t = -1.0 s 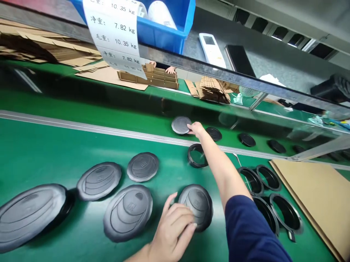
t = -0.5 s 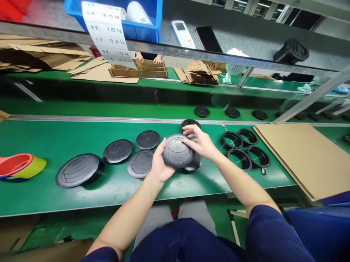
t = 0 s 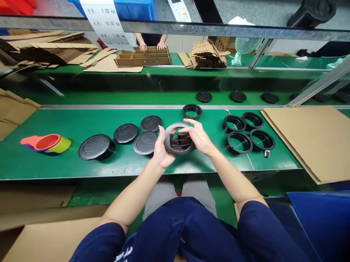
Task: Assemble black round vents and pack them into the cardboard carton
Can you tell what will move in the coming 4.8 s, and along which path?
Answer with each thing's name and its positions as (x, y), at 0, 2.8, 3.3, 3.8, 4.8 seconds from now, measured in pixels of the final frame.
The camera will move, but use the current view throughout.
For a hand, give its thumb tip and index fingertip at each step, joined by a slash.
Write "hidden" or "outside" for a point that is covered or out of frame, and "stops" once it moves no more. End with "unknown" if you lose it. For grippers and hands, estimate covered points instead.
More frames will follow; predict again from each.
black round vent: (179, 138) outside outside outside outside
black round vent: hidden hidden hidden (85, 213) outside
left hand: (160, 124)/(179, 126) outside (5, 234)/outside outside outside

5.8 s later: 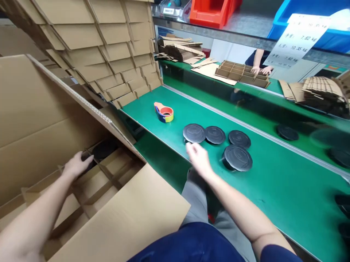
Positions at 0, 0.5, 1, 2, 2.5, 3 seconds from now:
black round vent: (194, 133) (188, 135) (118, 212) (10, 205) (45, 199) (45, 199)
right hand: (183, 147)/(185, 155) (193, 138)/(199, 147) (145, 201)/(156, 205) (126, 214)/(129, 198) (124, 214)/(120, 189) (243, 154)/(250, 160)

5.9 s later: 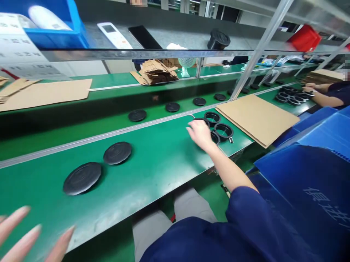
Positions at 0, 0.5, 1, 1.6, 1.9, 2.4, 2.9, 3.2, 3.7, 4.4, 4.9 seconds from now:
black round vent: (137, 115) (137, 115) (137, 115) (125, 121) (138, 149) (155, 164) (178, 159) (184, 155) (189, 156) (193, 157) (201, 144)
black plastic ring: (214, 138) (209, 139) (208, 141) stops
black plastic ring: (201, 123) (194, 128) stops
right hand: (184, 131)/(185, 129) (221, 130)/(220, 127) (155, 113)/(154, 114) (132, 121)/(136, 120) (147, 150)/(154, 148) (163, 164)/(160, 153) (194, 147)/(177, 150) (198, 156)/(183, 147) (197, 155)/(188, 151) (192, 180)/(188, 149) (195, 156)/(198, 136)

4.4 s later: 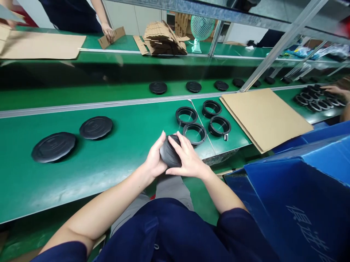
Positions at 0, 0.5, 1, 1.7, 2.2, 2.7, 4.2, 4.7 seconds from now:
black round vent: (171, 151) (187, 137) (183, 137) (129, 122) stops
black round vent: (158, 88) (158, 88) (158, 88) (158, 88) (146, 89) (121, 100) (171, 124) (181, 113)
left hand: (164, 132)/(178, 136) (150, 133)/(155, 135) (133, 131)/(134, 131) (123, 131)/(123, 130) (144, 148)/(148, 140) (113, 130)/(110, 117) (154, 127)/(165, 126) (150, 137)/(158, 138)
right hand: (164, 175)/(168, 140) (177, 148)/(186, 127) (175, 148)/(186, 127) (143, 131)/(148, 111) (149, 84)/(153, 86) (130, 102)/(142, 110) (165, 137)/(169, 112) (176, 108)/(182, 94)

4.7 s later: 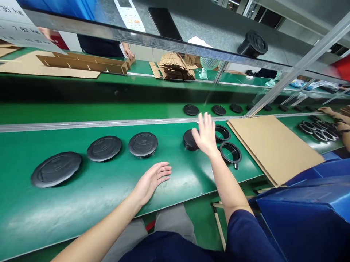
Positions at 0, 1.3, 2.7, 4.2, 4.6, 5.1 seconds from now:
black round vent: (191, 110) (156, 163) (231, 146) (171, 152) stops
black round vent: (219, 110) (219, 110) (219, 110) (204, 105) (172, 135) (175, 169)
left hand: (162, 162)/(169, 163) (144, 153)/(157, 150) (182, 159)/(186, 159) (170, 168)/(175, 158) (164, 147)/(161, 135) (163, 156)/(171, 148)
right hand: (189, 132)/(195, 119) (167, 167)/(170, 160) (223, 149)/(234, 137) (204, 95)/(205, 97) (182, 147)/(183, 145) (184, 162)/(173, 159)

